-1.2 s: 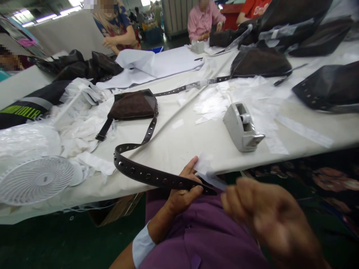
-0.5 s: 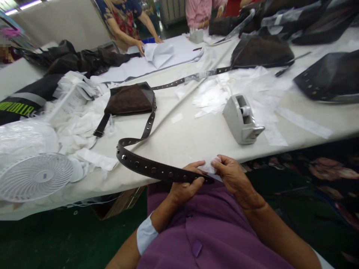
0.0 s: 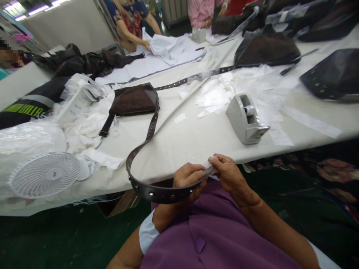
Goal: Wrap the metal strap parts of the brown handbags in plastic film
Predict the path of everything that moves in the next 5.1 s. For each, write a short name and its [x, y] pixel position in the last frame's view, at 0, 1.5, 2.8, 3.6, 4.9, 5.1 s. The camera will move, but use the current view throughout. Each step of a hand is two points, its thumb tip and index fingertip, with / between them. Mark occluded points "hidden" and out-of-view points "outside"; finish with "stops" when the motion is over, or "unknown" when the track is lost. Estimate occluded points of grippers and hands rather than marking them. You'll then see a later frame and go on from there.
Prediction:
brown handbag with studded strap: [135, 100] [135, 99] [137, 99] [141, 98] [135, 99] [142, 109]
long plastic film sleeve: [211, 170] [201, 164] [212, 163] [240, 169] [234, 175] [237, 178]
left hand: [206, 179]/[211, 179] [200, 169]/[202, 170] [209, 169]/[209, 172] [208, 172]/[210, 173] [197, 137]/[193, 141] [231, 173]/[227, 173]
right hand: [207, 159]/[216, 167] [204, 166]/[205, 167] [215, 166]/[212, 166] [239, 170]/[238, 171] [236, 171]/[237, 174] [240, 174]/[241, 177]

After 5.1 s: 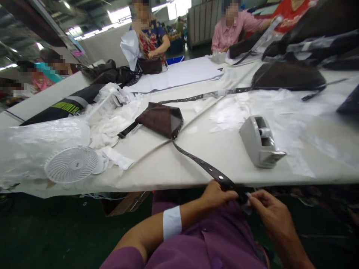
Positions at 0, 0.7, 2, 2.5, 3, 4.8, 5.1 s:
brown handbag with studded strap: [160, 120] [174, 135] [182, 134] [171, 137] [158, 147] [236, 63] [236, 63]
long plastic film sleeve: [247, 202] [244, 198] [252, 193] [213, 193] [192, 139] [292, 83] [292, 83]
left hand: [240, 195]/[236, 194] [238, 188]/[234, 187] [251, 194]/[251, 194] [197, 190]/[207, 194] [155, 167]/[157, 166] [156, 165]/[157, 164] [156, 165]/[157, 164]
right hand: [250, 198]/[251, 202] [242, 187]/[244, 189] unknown

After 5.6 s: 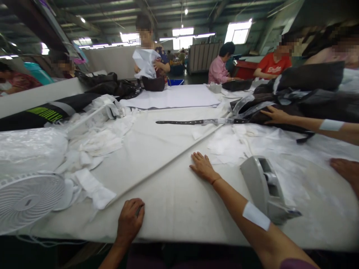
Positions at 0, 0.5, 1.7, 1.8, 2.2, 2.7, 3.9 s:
short plastic film sleeve: hidden hidden [229, 156] [229, 155] [233, 147] [194, 222] [201, 263]
left hand: [143, 206]/[144, 205] [142, 206]/[144, 206] [144, 206]/[144, 205] [143, 206]/[144, 205] [143, 207]/[144, 206] [187, 211]/[187, 201] [193, 232]/[189, 208]
right hand: [193, 165]/[193, 155] [199, 170]/[198, 172] [224, 165]/[223, 168] [224, 164]/[223, 166] [238, 140]/[241, 141] [196, 202]/[199, 209] [194, 235]/[193, 216]

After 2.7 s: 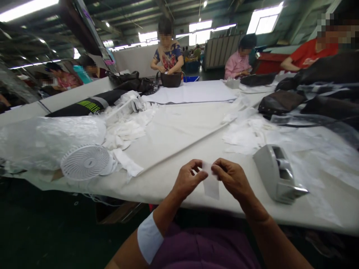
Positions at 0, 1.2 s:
short plastic film sleeve: [210, 179] [215, 202]
left hand: [205, 172]/[205, 167] [209, 183]/[207, 169]
right hand: [212, 166]/[214, 172] [210, 185]/[209, 176]

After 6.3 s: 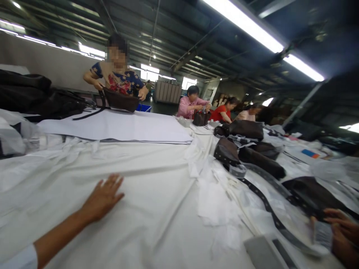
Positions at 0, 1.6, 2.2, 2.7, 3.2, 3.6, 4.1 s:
brown handbag with studded strap: [121, 101] hidden [145, 214] outside outside outside outside

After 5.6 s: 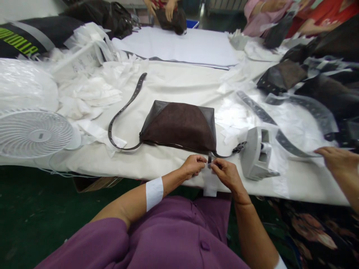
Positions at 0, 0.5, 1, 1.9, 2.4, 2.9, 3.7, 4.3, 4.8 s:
short plastic film sleeve: [210, 180] [213, 183] [213, 177] [205, 175] [210, 182] [209, 181] [212, 178] [208, 177] [205, 172]
left hand: [207, 165]/[206, 163] [212, 159]/[207, 158] [209, 156]/[206, 157] [208, 157]/[206, 158] [212, 155]/[209, 158] [213, 159]/[210, 157] [213, 156]/[211, 155] [211, 157]/[208, 157] [206, 156]/[207, 156]
right hand: [211, 165]/[211, 168] [214, 168]/[212, 170] [214, 167]/[213, 170] [212, 162]/[210, 165] [213, 170]/[210, 173] [213, 171]/[212, 174] [216, 170]/[216, 173] [213, 167]/[212, 171] [213, 158]/[213, 162]

